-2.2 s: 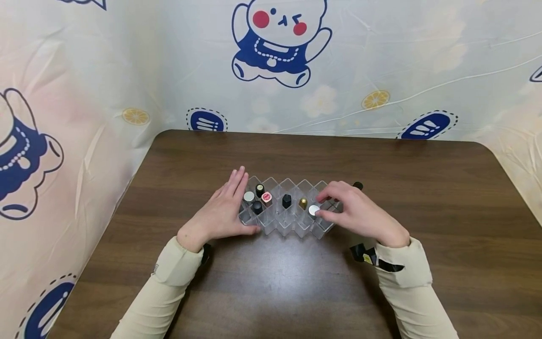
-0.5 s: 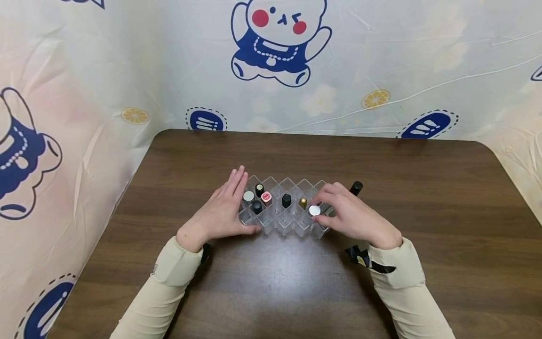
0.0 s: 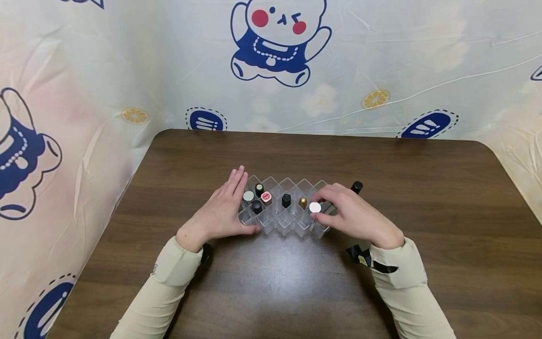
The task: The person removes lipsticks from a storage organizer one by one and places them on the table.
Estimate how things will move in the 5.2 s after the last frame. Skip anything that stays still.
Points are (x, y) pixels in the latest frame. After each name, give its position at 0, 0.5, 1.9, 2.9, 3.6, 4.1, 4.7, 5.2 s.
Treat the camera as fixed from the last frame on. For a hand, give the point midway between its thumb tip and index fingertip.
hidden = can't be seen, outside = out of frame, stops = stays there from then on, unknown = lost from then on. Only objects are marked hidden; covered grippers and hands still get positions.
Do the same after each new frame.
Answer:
silver lipstick with white top: (313, 211) (313, 211) (315, 206) (319, 201) (328, 197) (333, 194) (340, 191) (347, 188)
right hand: (303, 213) (304, 213) (309, 208) (312, 203) (324, 197) (330, 194) (337, 192) (343, 188)

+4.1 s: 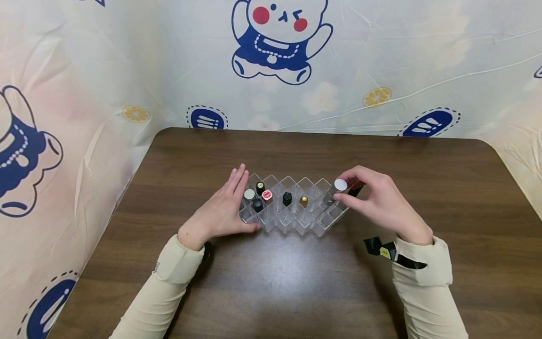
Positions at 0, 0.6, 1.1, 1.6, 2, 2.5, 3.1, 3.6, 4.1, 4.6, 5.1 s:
silver lipstick with white top: (335, 192) (342, 189) (348, 186) (365, 179) (374, 177) (380, 176) (384, 177) (387, 178) (386, 180) (385, 183) (383, 188)
right hand: (331, 192) (338, 190) (345, 186) (360, 181) (371, 178) (377, 175) (381, 176) (384, 176) (383, 177) (382, 181) (379, 187)

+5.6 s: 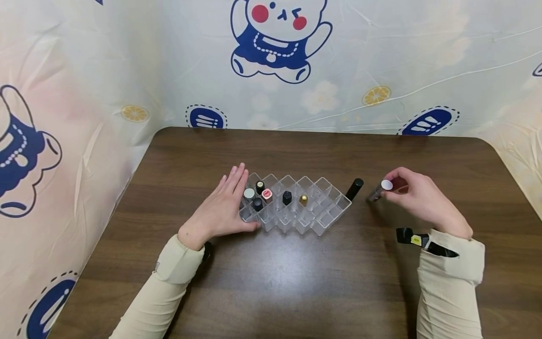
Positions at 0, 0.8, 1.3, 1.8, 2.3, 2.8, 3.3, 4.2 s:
right hand: (377, 189) (376, 190) (373, 190) (373, 190) (374, 190) (373, 190) (374, 185) (378, 162)

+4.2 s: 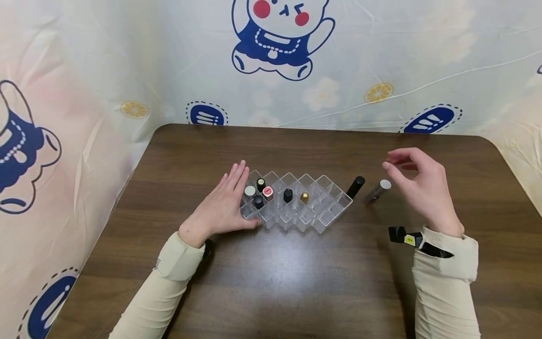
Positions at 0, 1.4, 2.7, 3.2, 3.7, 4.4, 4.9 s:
right hand: (380, 161) (303, 197) (297, 199) stops

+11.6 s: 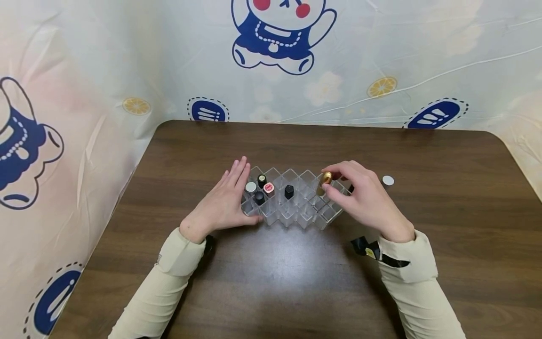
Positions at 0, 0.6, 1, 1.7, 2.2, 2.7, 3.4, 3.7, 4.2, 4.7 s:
gold lipstick: (324, 183) (337, 178) (346, 174) (359, 171) (371, 168) (387, 165) (399, 166) (405, 168) (414, 170) (420, 172)
right hand: (317, 182) (330, 175) (341, 171) (355, 168) (367, 164) (383, 160) (395, 162) (402, 165) (409, 166) (416, 168)

